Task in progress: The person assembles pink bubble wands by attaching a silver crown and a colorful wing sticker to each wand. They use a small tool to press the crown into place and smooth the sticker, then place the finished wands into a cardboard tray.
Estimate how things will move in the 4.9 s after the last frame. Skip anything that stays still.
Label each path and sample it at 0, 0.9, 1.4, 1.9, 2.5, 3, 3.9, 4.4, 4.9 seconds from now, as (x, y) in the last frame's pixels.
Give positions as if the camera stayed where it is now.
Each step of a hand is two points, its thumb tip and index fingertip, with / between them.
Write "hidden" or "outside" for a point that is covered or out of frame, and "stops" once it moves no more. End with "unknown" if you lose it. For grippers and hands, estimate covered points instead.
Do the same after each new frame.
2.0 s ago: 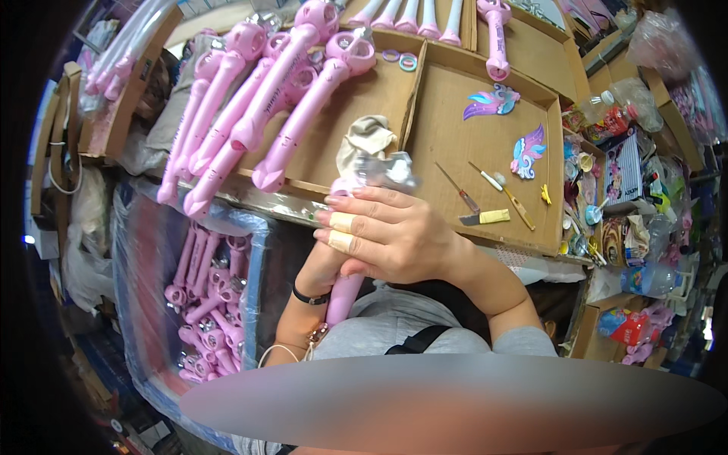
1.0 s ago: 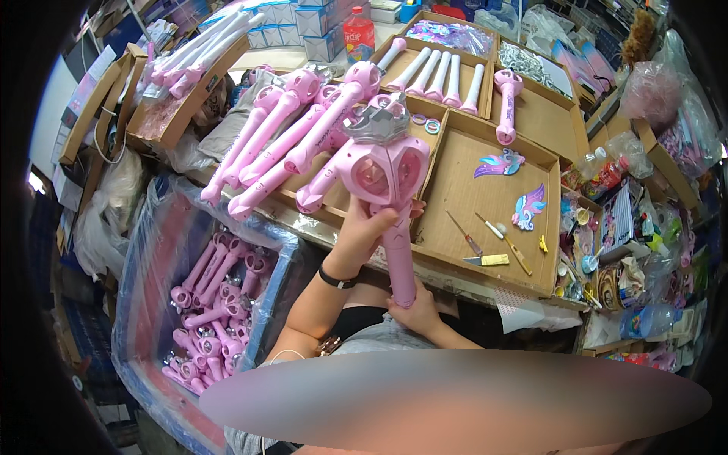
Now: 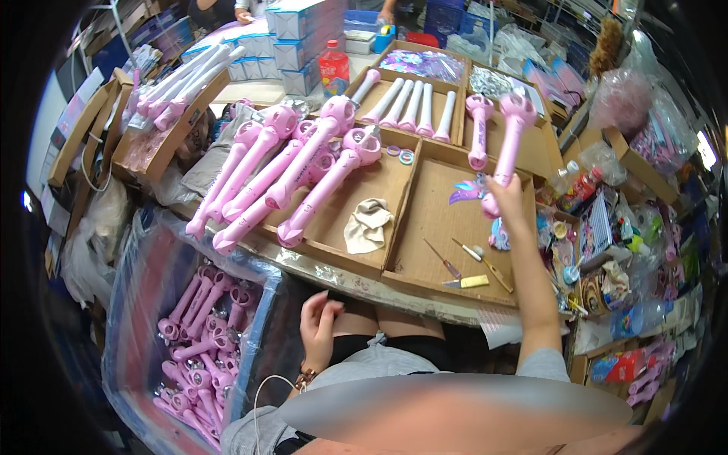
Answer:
pink bubble wand with silver crown: (508, 146) (510, 143) (320, 221) (317, 300) (338, 307) (339, 281) (357, 282) (354, 281) (323, 264)
purple and blue wing: (500, 232) (500, 232) (500, 232) (507, 217) (392, 274) (394, 250) (446, 258) (441, 253) (433, 249)
left hand: (329, 309)/(325, 295) (320, 313)/(323, 306) (259, 202)/(311, 172) (286, 302)/(329, 261) (312, 294)/(365, 269) (300, 251)/(359, 254) (341, 264)/(351, 239) (338, 264)/(347, 239) (294, 254)/(328, 238)
right hand: (488, 178)/(497, 176) (511, 163)/(504, 166) (378, 340)/(374, 295) (495, 236)/(505, 235) (378, 298)/(366, 306) (370, 292)/(377, 300) (388, 267)/(383, 272) (393, 270)/(389, 277) (396, 281)/(383, 298)

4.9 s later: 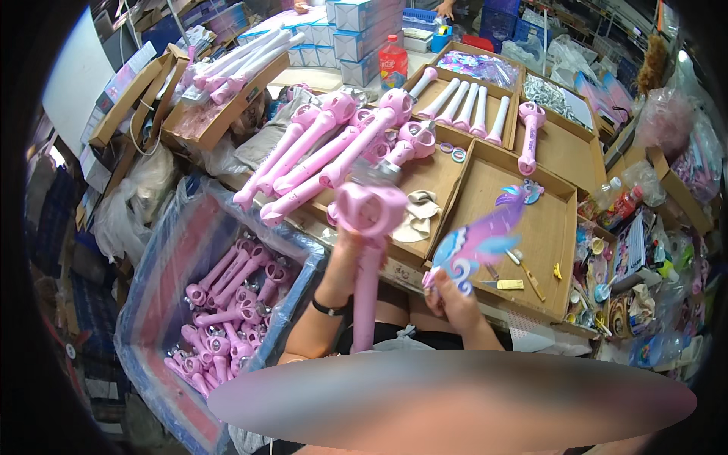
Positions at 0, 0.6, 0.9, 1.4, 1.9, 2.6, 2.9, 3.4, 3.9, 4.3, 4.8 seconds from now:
pink bubble wand with silver crown: (370, 245) (372, 244) (395, 265) (405, 264) (417, 267) (409, 262) (414, 263) (389, 246) (390, 223) (392, 223) (407, 222)
purple and blue wing: (478, 242) (457, 276) (493, 269) (495, 263) (505, 272) (501, 271) (500, 266) (494, 255) (538, 204) stops
left hand: (344, 230)/(377, 221) (350, 196)/(387, 190) (364, 207)/(406, 204) (381, 224)/(424, 236) (395, 227)/(434, 245) (385, 215)/(426, 228) (391, 221)/(432, 243) (361, 202)/(407, 210) (318, 191)/(356, 169) (324, 172)/(355, 157) (347, 155)/(377, 145)
right hand: (438, 270)/(422, 286) (405, 292)/(402, 285) (435, 263)/(426, 269) (436, 253)/(430, 264) (449, 261)/(441, 273) (435, 266)/(432, 271) (438, 266)/(433, 274) (449, 274)/(442, 279) (413, 312)/(432, 275) (425, 322)/(435, 281) (427, 330)/(438, 304)

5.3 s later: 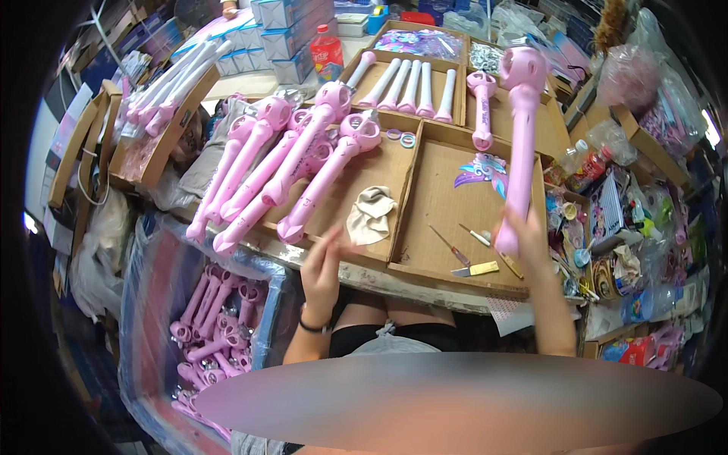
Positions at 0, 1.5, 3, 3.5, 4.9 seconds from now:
pink bubble wand with silver crown: (522, 136) (509, 125) stops
pink bubble wand with silver crown: (304, 140) (316, 254) (351, 255) (355, 260) (366, 289)
small red-handled screwdriver: (452, 248) (469, 234) (411, 247) (414, 249) (410, 303)
left hand: (332, 245)/(339, 229) (296, 241)/(334, 217) (329, 212)/(365, 218) (338, 220)/(370, 224) (401, 294)/(361, 248)
right hand: (507, 216)/(507, 207) (472, 242)/(475, 236) (423, 253)/(425, 245) (426, 254)/(426, 246) (413, 311)/(418, 309)

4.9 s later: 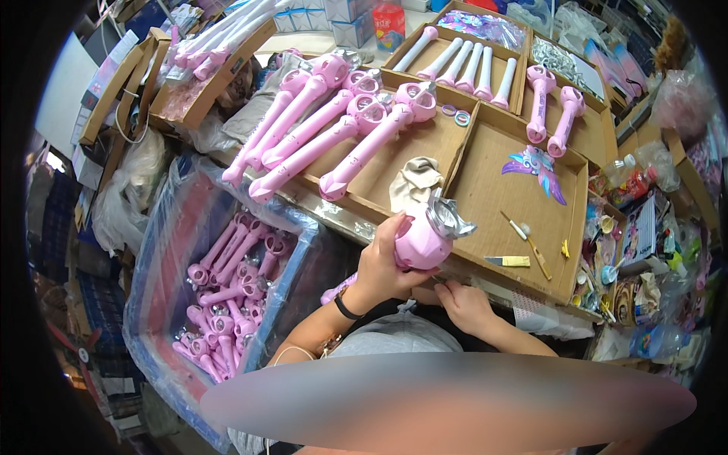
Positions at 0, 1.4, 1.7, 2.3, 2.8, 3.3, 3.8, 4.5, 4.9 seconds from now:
pink bubble wand with silver crown: (400, 256) (361, 221) (362, 222) (367, 224) (371, 228) (368, 228) (368, 228) (385, 234) (384, 259)
small red-handled screwdriver: (438, 281) (441, 275) (483, 247) (474, 230) (469, 232) (439, 248) (428, 254) (431, 255) (435, 275)
left hand: (432, 269)/(403, 214) (375, 214)/(338, 172) (344, 198)/(347, 173) (352, 203)/(356, 180) (363, 210)/(355, 181) (360, 208)/(352, 178) (359, 205)/(356, 178) (409, 250)/(352, 193) (418, 282)/(365, 220)
right hand: (438, 290)/(443, 290) (459, 268)/(440, 277) (497, 224)/(452, 215) (454, 244)/(442, 218) (448, 248)/(440, 228) (437, 251)/(441, 242) (425, 258)/(430, 248) (434, 266)/(437, 262) (438, 273)/(435, 292)

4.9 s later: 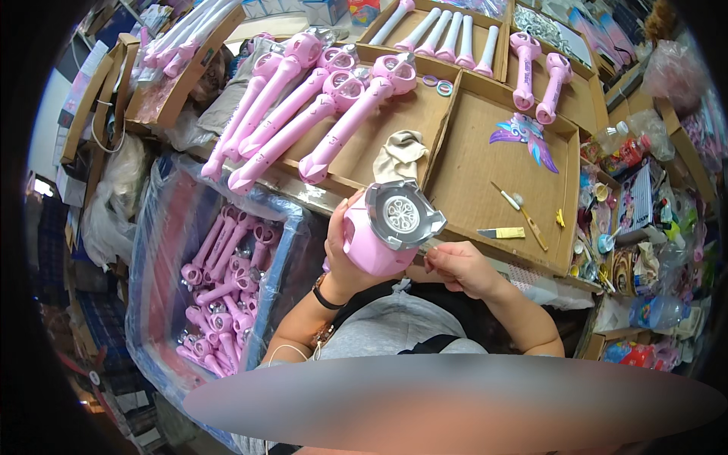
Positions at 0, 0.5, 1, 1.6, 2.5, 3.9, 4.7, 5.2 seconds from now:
pink bubble wand with silver crown: (371, 241) (366, 222) (369, 212) (384, 227) (340, 271) (373, 275) (340, 152) (382, 182)
small red-handled screwdriver: (427, 254) (418, 247) (443, 240) (442, 239) (456, 286) (442, 281) (425, 255) (465, 216)
left hand: (410, 262)/(348, 202) (389, 243)/(341, 180) (392, 231)/(339, 166) (413, 250)/(365, 183) (358, 342)/(314, 238) (377, 344)/(367, 273) (241, 121)/(309, 90) (400, 193)/(388, 165)
right hand: (430, 251)/(428, 271) (423, 245)/(426, 248) (444, 246)/(452, 241) (452, 243)/(442, 254) (456, 299)/(454, 281) (455, 281)/(447, 285) (393, 276)/(417, 250) (455, 234)/(463, 221)

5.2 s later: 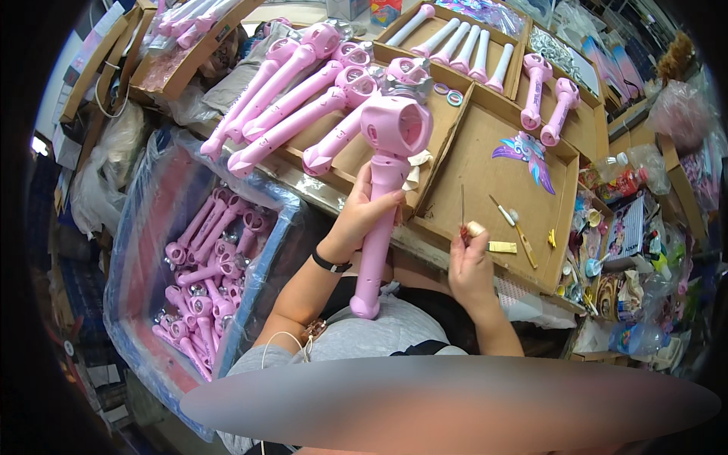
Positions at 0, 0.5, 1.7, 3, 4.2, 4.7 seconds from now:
pink bubble wand with silver crown: (387, 182) (397, 204) (404, 218) (358, 194) (385, 200) (394, 190)
small red-handled screwdriver: (463, 225) (457, 228) (451, 241) (450, 246) (454, 265) hidden
left hand: (403, 196)/(394, 166) (411, 227)/(399, 177) (420, 236)/(394, 171) (365, 208)/(373, 178) (364, 154)/(332, 121) (321, 144)/(324, 110)
right hand: (451, 242)/(461, 231) (461, 236)/(463, 221) (456, 250)/(456, 242) (449, 255)/(456, 245) (413, 273)/(410, 266) (407, 269)/(422, 271)

